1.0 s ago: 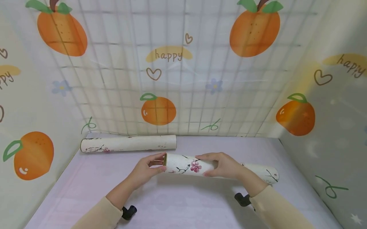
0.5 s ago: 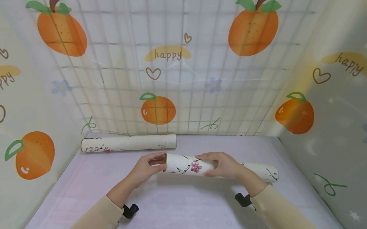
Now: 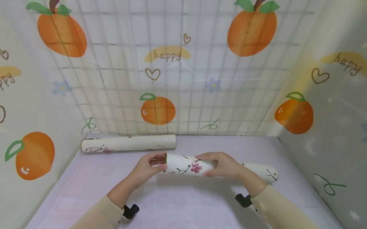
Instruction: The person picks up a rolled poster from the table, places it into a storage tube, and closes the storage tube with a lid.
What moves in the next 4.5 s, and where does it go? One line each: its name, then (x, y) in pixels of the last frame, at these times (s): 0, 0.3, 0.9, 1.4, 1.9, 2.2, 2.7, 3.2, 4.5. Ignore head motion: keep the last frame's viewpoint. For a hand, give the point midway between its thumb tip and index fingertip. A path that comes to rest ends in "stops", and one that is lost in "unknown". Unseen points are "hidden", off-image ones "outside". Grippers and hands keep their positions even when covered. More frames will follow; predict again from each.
white floral storage tube with gold lid: (222, 168) (222, 169) (222, 170) (222, 170) (222, 171) (221, 170) (227, 164) (231, 157) (232, 147)
left hand: (180, 158) (179, 159) (179, 160) (179, 161) (178, 161) (178, 162) (172, 161) (160, 156) (142, 156)
right hand: (210, 164) (210, 165) (210, 165) (210, 166) (209, 167) (209, 166) (214, 161) (219, 153) (220, 143)

